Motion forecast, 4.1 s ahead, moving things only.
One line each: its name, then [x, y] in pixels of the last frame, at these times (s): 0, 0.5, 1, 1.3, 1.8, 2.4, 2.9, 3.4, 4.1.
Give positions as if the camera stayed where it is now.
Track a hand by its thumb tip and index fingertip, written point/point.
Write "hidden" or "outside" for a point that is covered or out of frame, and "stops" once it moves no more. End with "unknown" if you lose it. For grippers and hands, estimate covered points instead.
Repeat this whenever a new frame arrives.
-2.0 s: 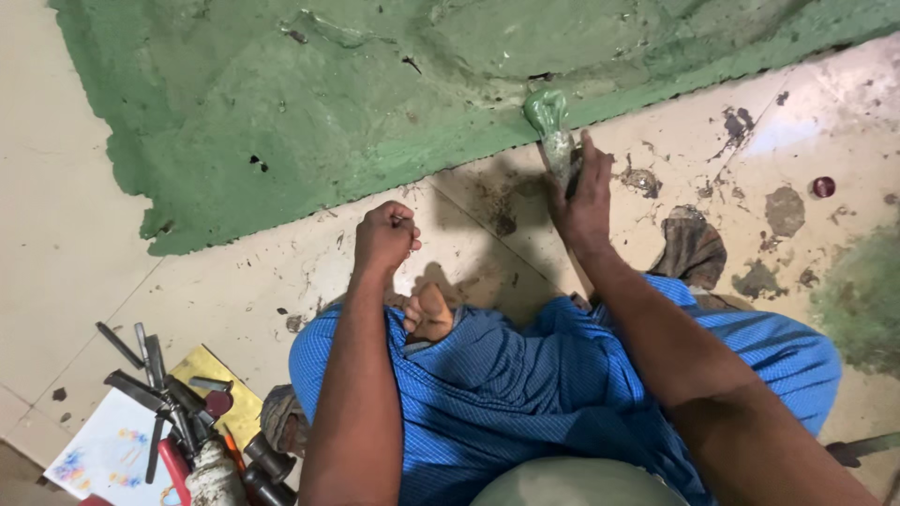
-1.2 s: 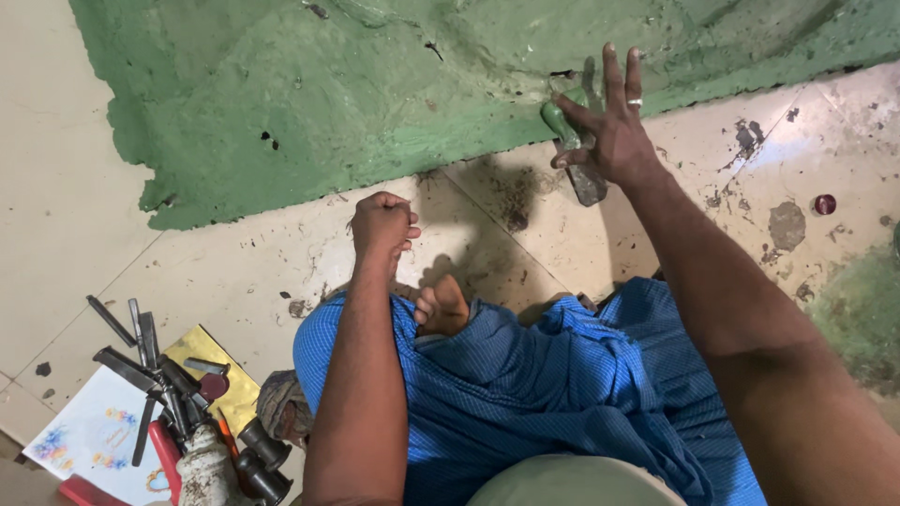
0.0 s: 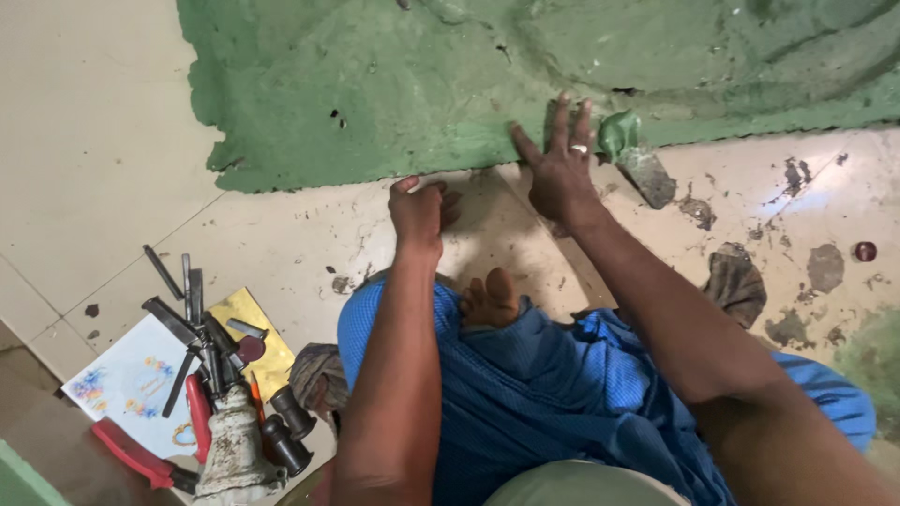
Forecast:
metal scraper with green putty: [638, 164] [638, 164] [636, 161] [621, 171] [624, 163] stops
left hand: [435, 197]/[420, 181] [437, 180]/[434, 164] [441, 190]/[418, 169] [439, 195]/[418, 171] [439, 193]/[420, 173] [444, 196]/[423, 171] [453, 174]/[454, 171] [453, 190]/[442, 169] [456, 193]/[445, 171]
right hand: [548, 163]/[510, 123] [517, 173]/[491, 133] [633, 189]/[692, 120] [596, 194]/[679, 139] [579, 183]/[616, 145] [564, 166]/[566, 138] [578, 194]/[605, 119] [558, 190]/[571, 115] [560, 203]/[584, 113]

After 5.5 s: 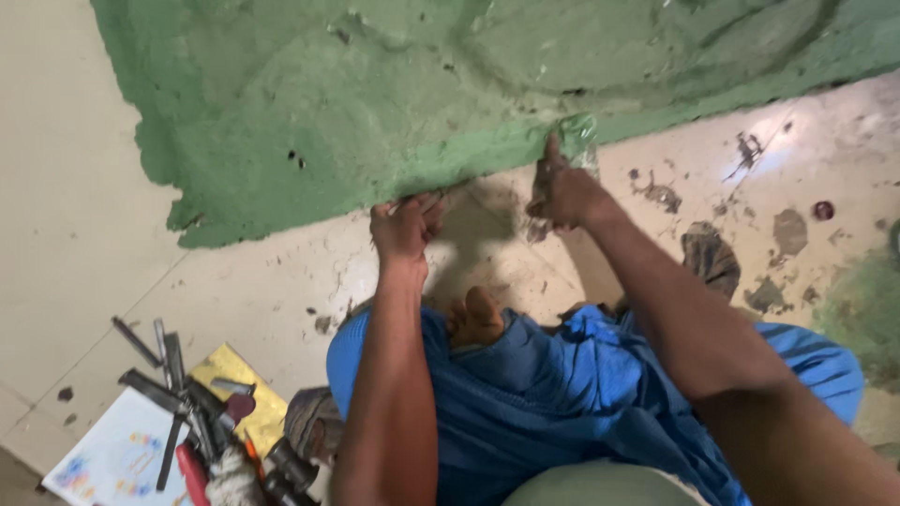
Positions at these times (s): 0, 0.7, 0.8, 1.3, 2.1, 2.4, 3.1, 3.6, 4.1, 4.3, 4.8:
left hand: [418, 195]/[415, 192] [424, 204]/[426, 189] [425, 212]/[411, 191] [421, 192]/[402, 182] [298, 228]/[297, 231] [245, 254]/[260, 237] [267, 237]/[279, 216] [246, 241]/[277, 207] [253, 243]/[271, 211] stops
right hand: [530, 201]/[553, 112] [535, 192]/[539, 106] [531, 184]/[551, 102] [503, 179]/[492, 126] [374, 237]/[362, 174] [385, 227]/[362, 160] [406, 220]/[355, 163] [364, 255]/[306, 210] [362, 229]/[304, 174] [388, 218]/[355, 148] [359, 214]/[328, 148]

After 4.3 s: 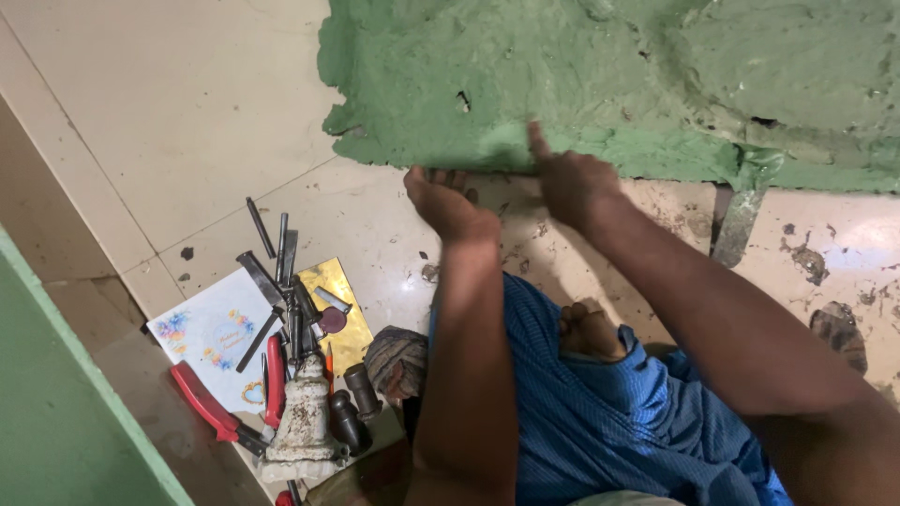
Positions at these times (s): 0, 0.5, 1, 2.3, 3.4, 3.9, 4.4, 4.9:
left hand: [413, 168]/[427, 147] [413, 168]/[429, 149] [416, 171]/[428, 153] [419, 167]/[429, 150] [417, 169]/[427, 145] [420, 170]/[430, 150] [415, 168]/[425, 146] [426, 161]/[445, 153]
right hand: [534, 195]/[536, 116] [510, 181]/[511, 106] [568, 203]/[557, 134] [555, 222]/[534, 143] [503, 213]/[506, 139] [544, 219]/[556, 132] [548, 232]/[540, 165] [684, 207]/[689, 200]

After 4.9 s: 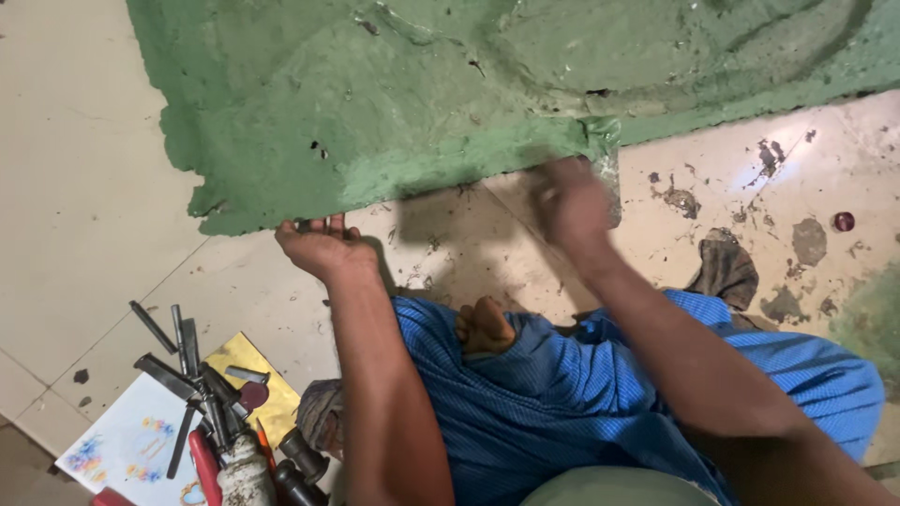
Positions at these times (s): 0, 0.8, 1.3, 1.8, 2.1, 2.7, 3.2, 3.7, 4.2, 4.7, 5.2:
left hand: [285, 225]/[302, 211] [273, 222]/[294, 212] [276, 222]/[297, 215] [276, 220]/[297, 216] [275, 219]/[296, 212] [285, 219]/[301, 218] [288, 225]/[300, 211] [287, 229]/[293, 204] [286, 227]/[292, 212] [283, 225]/[282, 214] [278, 225]/[284, 206]
right hand: [536, 188]/[538, 180] [600, 199]/[678, 150] [576, 188]/[612, 123] [576, 204]/[585, 124] [571, 204]/[577, 134] [515, 194]/[522, 139] [479, 142]/[436, 124] [487, 140]/[445, 120] [418, 176]/[444, 122] [369, 197]/[382, 137] [334, 159]/[319, 142]

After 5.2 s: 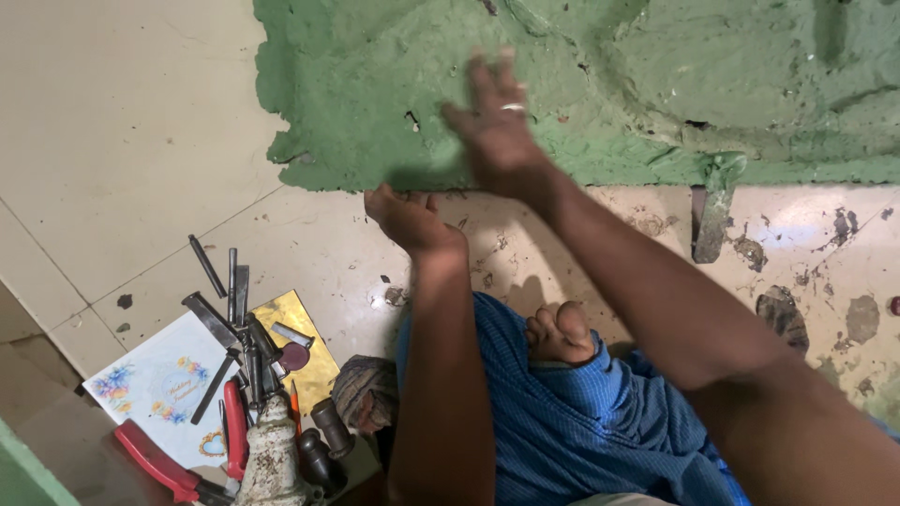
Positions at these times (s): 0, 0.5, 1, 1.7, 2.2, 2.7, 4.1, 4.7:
left hand: [383, 179]/[387, 160] [383, 182]/[377, 170] [380, 185]/[394, 157] [388, 183]/[402, 174] [387, 181]/[403, 184] [395, 179]/[405, 180] stops
right hand: [456, 126]/[442, 104] [618, 147]/[590, 116] [470, 149]/[472, 105] [481, 185]/[492, 137] [544, 159]/[580, 119] [654, 169]/[673, 134] [594, 196]/[622, 144] [647, 232]/[713, 173]

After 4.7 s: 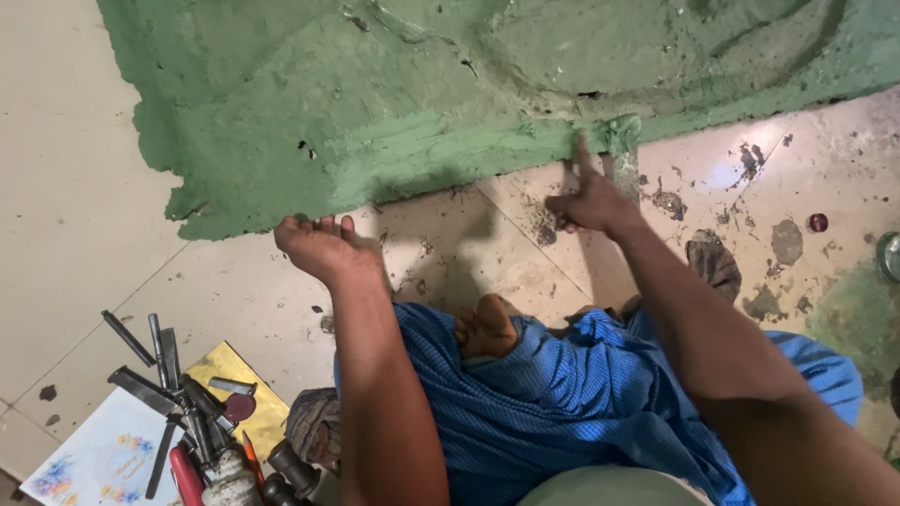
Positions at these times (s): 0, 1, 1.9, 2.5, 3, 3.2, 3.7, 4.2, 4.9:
left hand: [284, 219]/[296, 217] [275, 224]/[289, 217] [272, 225]/[282, 207] [283, 221]/[287, 201] [288, 220]/[282, 210] [292, 221]/[285, 206] [292, 222]/[281, 202] [288, 226]/[279, 205] [268, 229]/[278, 195]
right hand: [547, 206]/[590, 136] [500, 204]/[495, 103] [494, 207]/[459, 104] [509, 159]/[483, 116] [560, 199]/[555, 106] [507, 218]/[509, 118] [469, 205]/[485, 102] [425, 194]/[416, 103] [392, 181]/[332, 160]

